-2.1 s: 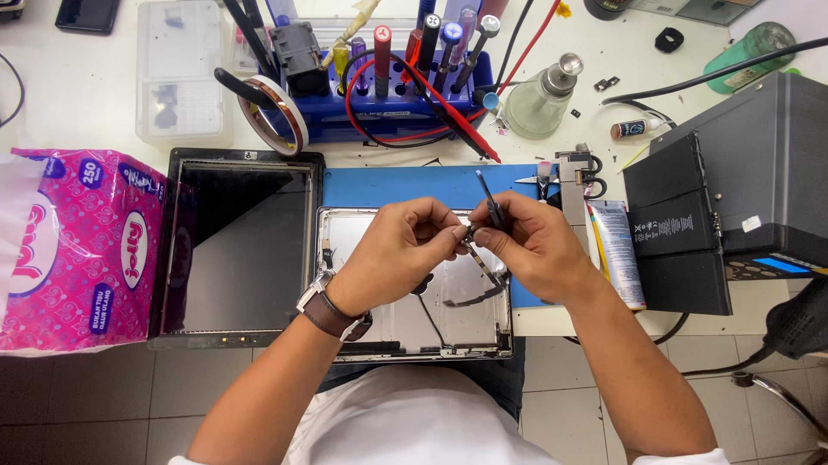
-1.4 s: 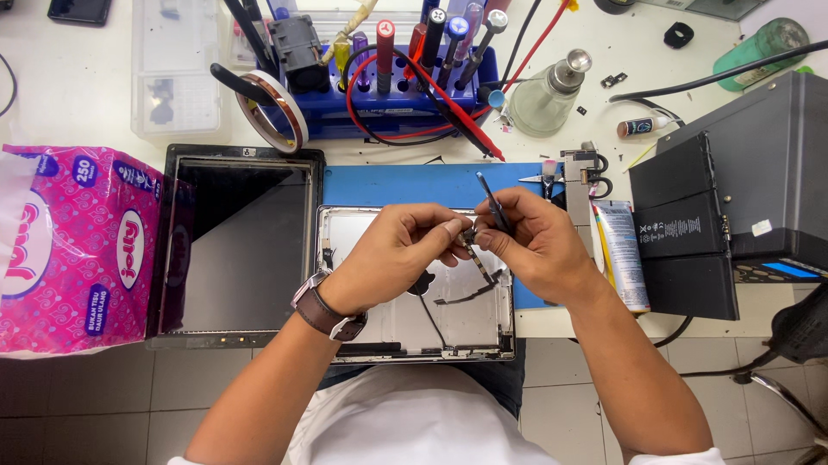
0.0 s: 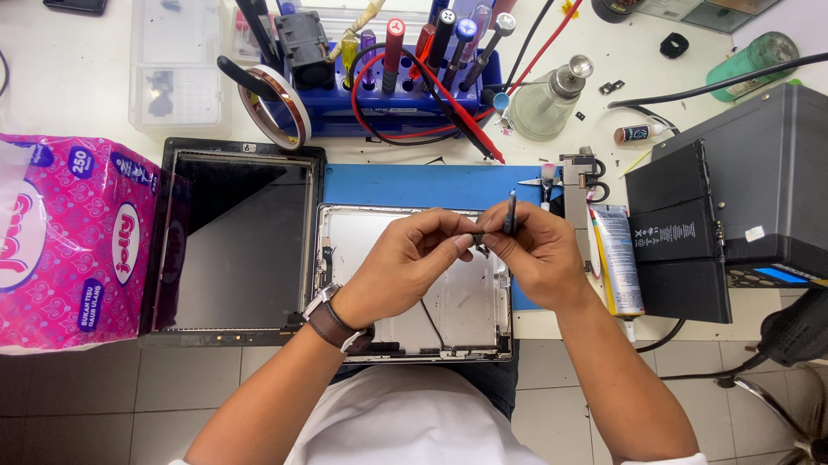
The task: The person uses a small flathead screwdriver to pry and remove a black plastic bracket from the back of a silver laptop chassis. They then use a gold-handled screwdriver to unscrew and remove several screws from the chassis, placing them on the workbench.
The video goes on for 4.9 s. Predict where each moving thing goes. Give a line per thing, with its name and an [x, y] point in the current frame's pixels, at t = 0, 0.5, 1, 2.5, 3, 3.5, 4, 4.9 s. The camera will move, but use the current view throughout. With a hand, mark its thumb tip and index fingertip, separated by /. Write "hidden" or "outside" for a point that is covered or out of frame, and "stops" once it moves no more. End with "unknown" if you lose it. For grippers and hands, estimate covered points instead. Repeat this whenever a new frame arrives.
black flex cable with small bracket: [479, 243] [471, 237] [472, 241] [480, 237] [491, 233] stops
dark blue metal tweezers: [510, 214] [505, 221] [508, 218] [529, 230] [521, 223] [527, 211] [523, 223] [522, 241]
left hand: [465, 238]/[480, 230] [460, 236]/[471, 215] [455, 241]/[470, 236] [474, 239]/[474, 214] [483, 241]/[482, 206] [491, 243]/[487, 199] [489, 244]/[481, 195] [481, 238]/[468, 185]
right hand: [485, 232]/[489, 231] [481, 236]/[485, 231] [483, 236]/[485, 234] [493, 236]/[491, 231] [502, 234]/[498, 223] [509, 223]/[498, 233] [503, 234]/[498, 231] [508, 235]/[502, 234]

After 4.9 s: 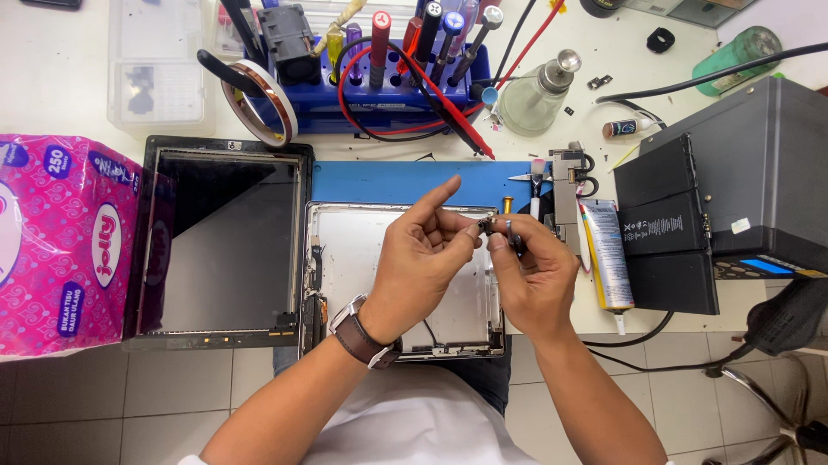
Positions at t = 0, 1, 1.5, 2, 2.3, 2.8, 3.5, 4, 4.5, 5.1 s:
black flex cable with small bracket: [485, 226] [480, 225] [476, 225] [460, 214] [462, 208] [462, 207] [462, 210] [470, 202] [473, 210] [476, 206]
dark blue metal tweezers: [512, 236] [516, 222] [515, 213] [514, 223] [497, 249] [495, 243] [501, 239] [527, 236] [532, 229] [525, 227]
left hand: [472, 235]/[458, 181] [466, 239]/[453, 179] [465, 234]/[445, 177] [459, 230]/[441, 176] [460, 231]/[436, 170] [466, 237]/[439, 171] [474, 242]/[444, 176] [474, 242]/[437, 170] [472, 238]/[437, 169] [467, 236]/[463, 186]
right hand: [498, 231]/[493, 229] [479, 230]/[483, 230] [484, 218]/[476, 225] [486, 219]/[482, 215] [475, 229]/[474, 220] [482, 229]/[476, 225] [501, 220]/[489, 227] [505, 221]/[503, 235] [495, 233]/[502, 218] [492, 237]/[499, 218]

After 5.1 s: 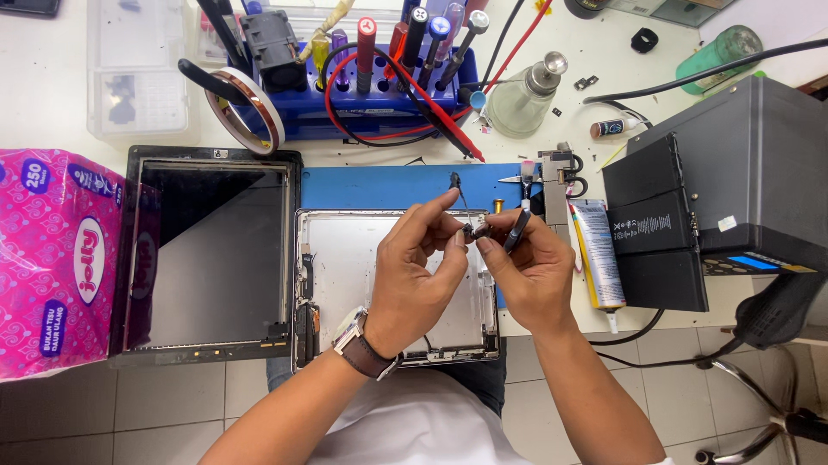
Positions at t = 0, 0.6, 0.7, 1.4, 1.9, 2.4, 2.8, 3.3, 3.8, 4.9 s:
black flex cable with small bracket: [467, 211] [468, 209] [469, 209] [465, 224] [465, 240] [466, 242] [480, 268] [471, 266] stops
dark blue metal tweezers: [516, 230] [514, 223] [515, 221] [503, 223] [494, 240] [490, 228] [492, 217] [489, 215] [484, 211] [491, 247]
left hand: [458, 241]/[453, 190] [456, 243]/[437, 178] [456, 245]/[435, 178] [457, 234]/[456, 218] [458, 236]/[466, 243] [460, 245]/[468, 243] [459, 241]/[469, 244] [451, 231]/[467, 215] [448, 234]/[456, 230] [453, 237]/[460, 234]
right hand: [484, 241]/[490, 222] [484, 241]/[480, 233] [482, 240]/[479, 235] [478, 240]/[476, 238] [478, 245]/[471, 246] [472, 243]/[468, 244] [479, 234]/[470, 235] [474, 228]/[467, 238] [468, 227]/[463, 245] [473, 240]/[465, 233]

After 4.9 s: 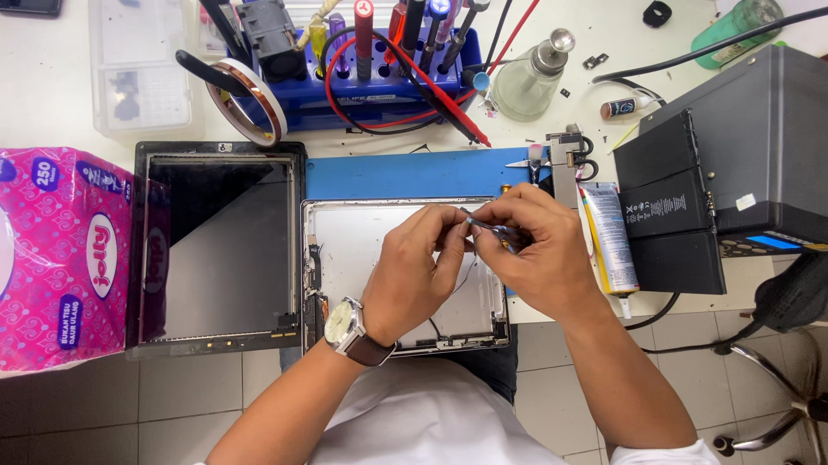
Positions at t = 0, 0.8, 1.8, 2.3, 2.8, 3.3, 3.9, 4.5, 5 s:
black flex cable with small bracket: [472, 252] [470, 233] [462, 223] [440, 253] [441, 253] [455, 252] [467, 236] [452, 260] [457, 257]
dark blue metal tweezers: [498, 232] [529, 208] [512, 192] [511, 196] [514, 184] [512, 182] [517, 189] [543, 176] [544, 187]
left hand: [460, 224]/[466, 221] [461, 229]/[465, 226] [460, 239]/[456, 207] [447, 227]/[440, 196] [448, 230]/[440, 192] [467, 246]/[468, 235] [466, 250]/[471, 246] stops
right hand: [479, 226]/[472, 219] [483, 228]/[481, 227] [477, 221]/[486, 215] [481, 225]/[489, 209] [480, 218]/[475, 212] [477, 214]/[478, 219] [478, 210]/[481, 215] [508, 196]/[508, 205] [499, 203]/[506, 210]

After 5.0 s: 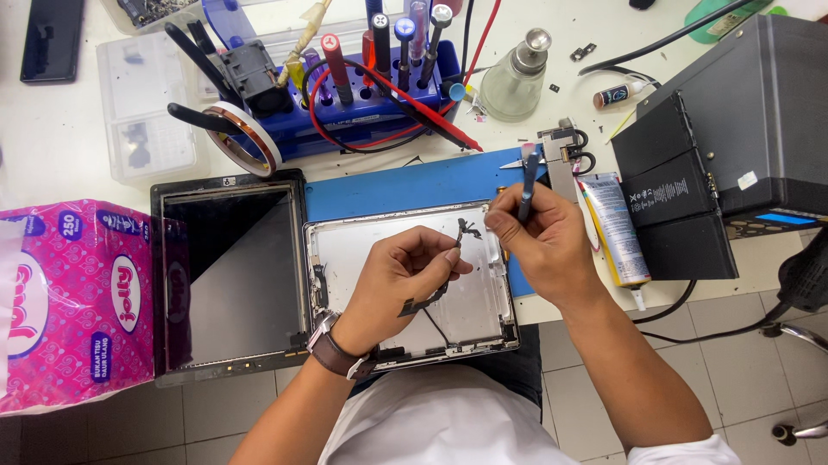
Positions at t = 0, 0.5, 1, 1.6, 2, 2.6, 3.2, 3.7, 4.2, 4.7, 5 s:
black flex cable with small bracket: [450, 265] [444, 260] [462, 252] [469, 250] [468, 250] [489, 260] [488, 233] [493, 250] [497, 261] stops
dark blue metal tweezers: [528, 187] [572, 187] [559, 204] [558, 197] [552, 191] [536, 210] [537, 222] [534, 268] [542, 243] [538, 229] [537, 226]
left hand: [459, 255]/[462, 250] [449, 242]/[456, 241] [464, 225]/[473, 227] [468, 222]/[477, 219] [466, 223]/[475, 220] [488, 244]/[478, 220] [482, 249]/[495, 240] [488, 260]/[493, 261] [492, 273]/[504, 271] stops
right hand: [486, 208]/[493, 214] [525, 196]/[522, 227] [512, 220]/[511, 219] [510, 213]/[517, 218] [515, 206]/[507, 212] [500, 221]/[504, 218] [502, 239]/[504, 239] [503, 258]/[502, 257] [507, 268]/[512, 272] stops

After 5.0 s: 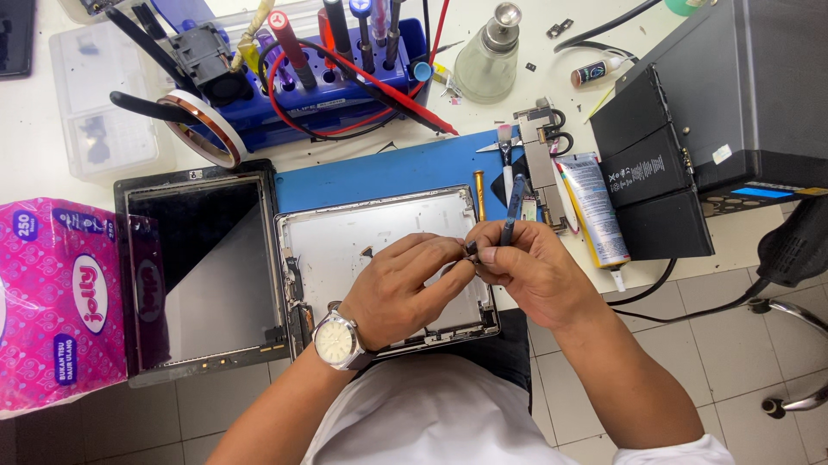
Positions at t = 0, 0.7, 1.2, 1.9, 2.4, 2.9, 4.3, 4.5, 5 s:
black flex cable with small bracket: [471, 254] [467, 259] [461, 245] [493, 251] [476, 260] [461, 258] [437, 227] [436, 225] [412, 199]
dark blue metal tweezers: [512, 212] [550, 195] [569, 190] [570, 225] [502, 207] [490, 198] [490, 184] [482, 178] [458, 187]
left hand: [463, 260]/[481, 262] [464, 264]/[466, 274] [448, 234]/[451, 234] [481, 237]/[452, 180] [470, 247]/[447, 179] [459, 233]/[463, 231] [409, 211]/[415, 206] [444, 238]/[430, 200] [382, 186]/[387, 176]
right hand: [479, 255]/[486, 260] [507, 238]/[501, 232] [514, 214]/[502, 209] [550, 225]/[548, 217] [478, 229]/[472, 220] [468, 221]/[463, 214] [461, 208]/[458, 211] [454, 206]/[451, 209] [430, 213]/[434, 194]

